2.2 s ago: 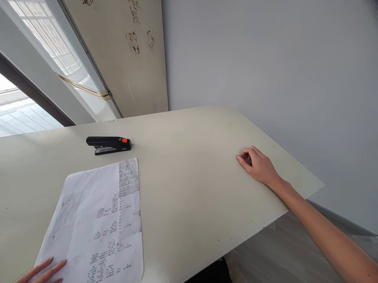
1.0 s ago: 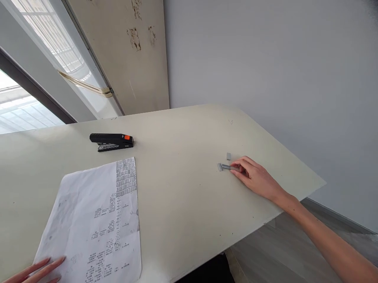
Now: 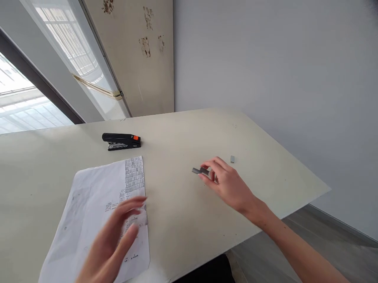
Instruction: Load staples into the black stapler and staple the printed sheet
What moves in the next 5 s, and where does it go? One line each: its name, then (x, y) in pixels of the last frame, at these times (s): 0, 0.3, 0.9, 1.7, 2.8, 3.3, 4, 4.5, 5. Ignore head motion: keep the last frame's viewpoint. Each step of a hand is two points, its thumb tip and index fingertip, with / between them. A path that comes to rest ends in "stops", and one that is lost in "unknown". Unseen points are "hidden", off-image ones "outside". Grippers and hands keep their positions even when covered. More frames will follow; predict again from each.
pair of staple strips: (200, 171) (176, 193) (162, 198) (160, 225) hidden hidden hidden hidden hidden
short staple strip: (232, 159) (232, 159) (212, 163) (163, 232) hidden hidden hidden hidden hidden
left hand: (143, 206)/(149, 195) (171, 178)/(180, 178) (153, 187)/(160, 180) (155, 211)/(155, 211) outside outside outside outside outside
right hand: (200, 175)/(199, 172) (188, 179)/(188, 171) (211, 164)/(211, 165) (165, 238)/(165, 227) (159, 252)/(163, 229) (157, 257)/(163, 235) (157, 257)/(163, 237) (158, 257)/(163, 239) (159, 256)/(163, 240)

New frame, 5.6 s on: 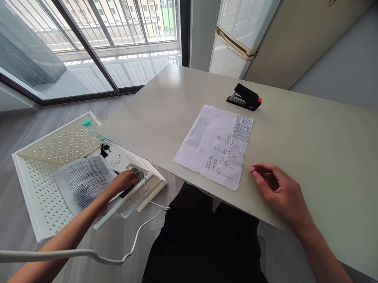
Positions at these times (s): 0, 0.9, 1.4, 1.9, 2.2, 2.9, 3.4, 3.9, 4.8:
long staple strip: hidden (127, 185) (138, 187) (218, 191) (265, 199) (278, 204) (272, 203) (241, 171) (233, 121)
left hand: (139, 180)/(136, 181) (125, 183)/(133, 183) (136, 195)/(142, 192) (193, 181)/(198, 166) (124, 169)/(124, 171) (141, 170)/(136, 176) (120, 174)/(118, 179) (256, 166)/(254, 156) (219, 140)/(228, 126)
right hand: (253, 174)/(253, 170) (254, 173)/(253, 170) (255, 173)/(254, 171) (230, 171)/(214, 181) (261, 181)/(266, 197) (273, 188)/(278, 205) (267, 187)/(272, 205) (239, 151)/(234, 152) (245, 111)/(242, 107)

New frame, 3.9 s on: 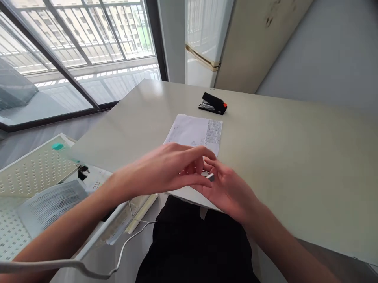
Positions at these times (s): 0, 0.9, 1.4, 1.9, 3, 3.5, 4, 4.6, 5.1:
long staple strip: (209, 177) (205, 128) (203, 114) stops
short staple strip: hidden hidden (217, 115) (217, 115) (208, 107) (143, 131) (86, 179) hidden hidden
left hand: (208, 173)/(210, 162) (193, 148)/(199, 134) (187, 123)/(189, 117) (187, 107)/(184, 112) (212, 109)/(209, 109) (141, 130)/(138, 128) (91, 182)/(90, 185) (103, 182)/(101, 183) (122, 197)/(121, 199)
right hand: (202, 159)/(196, 161) (215, 118)/(212, 115) (258, 124)/(255, 126) (276, 126)/(271, 131) (274, 129)/(269, 132) (275, 134)/(272, 135) (278, 140)/(276, 138) stops

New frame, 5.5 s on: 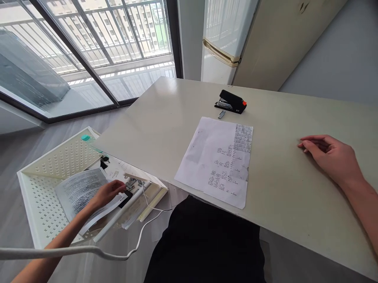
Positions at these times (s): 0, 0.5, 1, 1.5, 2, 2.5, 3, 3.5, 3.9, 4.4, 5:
black stapler: (231, 102) (231, 102) (231, 102) (231, 102) (231, 102) (231, 102) (231, 102) (256, 83) (306, 146) (310, 143) (300, 142)
staple strip: hidden (138, 163) (226, 134) (230, 109) stops
staple strip: hidden (139, 164) (227, 136) (230, 111) (234, 109) stops
left hand: (129, 187)/(126, 190) (132, 167)/(134, 167) (229, 133)/(224, 133) (234, 106)/(228, 109) (214, 100)/(208, 109) (209, 93)/(199, 104) (230, 90)/(231, 83) (258, 85)/(251, 82) (304, 150)/(297, 144) (277, 144)/(280, 131) (273, 145)/(273, 138)
right hand: (304, 145)/(301, 143) (301, 143)/(299, 142) (281, 142)/(275, 145) (279, 139)/(273, 144) (278, 139)/(271, 142) (281, 135)/(274, 140) (281, 134)/(274, 139) (298, 125)/(288, 130) (336, 115)/(313, 125) (326, 117)/(306, 127) (312, 120)/(294, 131)

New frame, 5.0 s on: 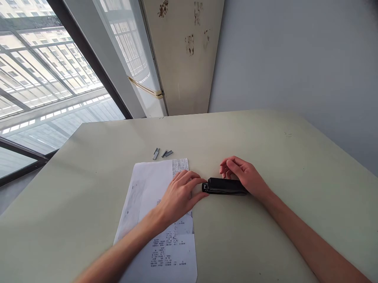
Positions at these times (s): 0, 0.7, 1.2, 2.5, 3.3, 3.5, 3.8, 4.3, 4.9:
black stapler: (227, 186) (232, 187) (234, 187) (230, 185) stops
staple strip: (165, 153) (165, 153) (165, 153) (186, 166) (192, 175) (194, 180) (198, 185) (203, 187) (206, 186)
left hand: (209, 194)/(207, 184) (191, 188)/(188, 178) (164, 154)/(162, 154) (186, 168)/(192, 167) (192, 175)/(198, 172) (194, 179)/(197, 178) (196, 184)/(198, 186) (199, 187)/(198, 186) (199, 187)/(203, 188)
right hand: (226, 162)/(221, 170) (228, 178)/(222, 178) (228, 175)/(221, 178) (225, 176)/(220, 178) stops

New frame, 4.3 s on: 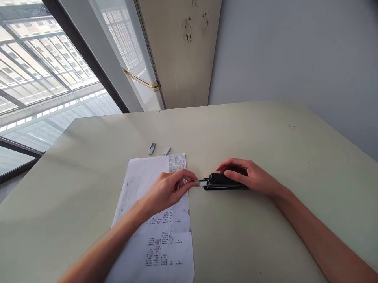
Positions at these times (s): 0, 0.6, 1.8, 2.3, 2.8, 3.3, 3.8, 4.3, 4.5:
black stapler: (228, 181) (228, 181) (229, 181) (229, 185) (220, 195) (219, 195) (214, 194) stops
left hand: (195, 184)/(195, 182) (196, 184)/(200, 184) (196, 184)/(192, 179) (197, 195)/(198, 191) (205, 206)/(197, 195) (191, 189)/(183, 182) (178, 167)/(177, 155) (169, 163)/(173, 156) (163, 159)/(166, 151)
right hand: (223, 171)/(218, 173) (223, 172)/(218, 173) (223, 171)/(218, 173) (238, 150)/(225, 165) (228, 158)/(222, 173) (223, 162)/(223, 174) (212, 192)/(211, 193) (210, 188)/(209, 190) (210, 188)/(210, 191)

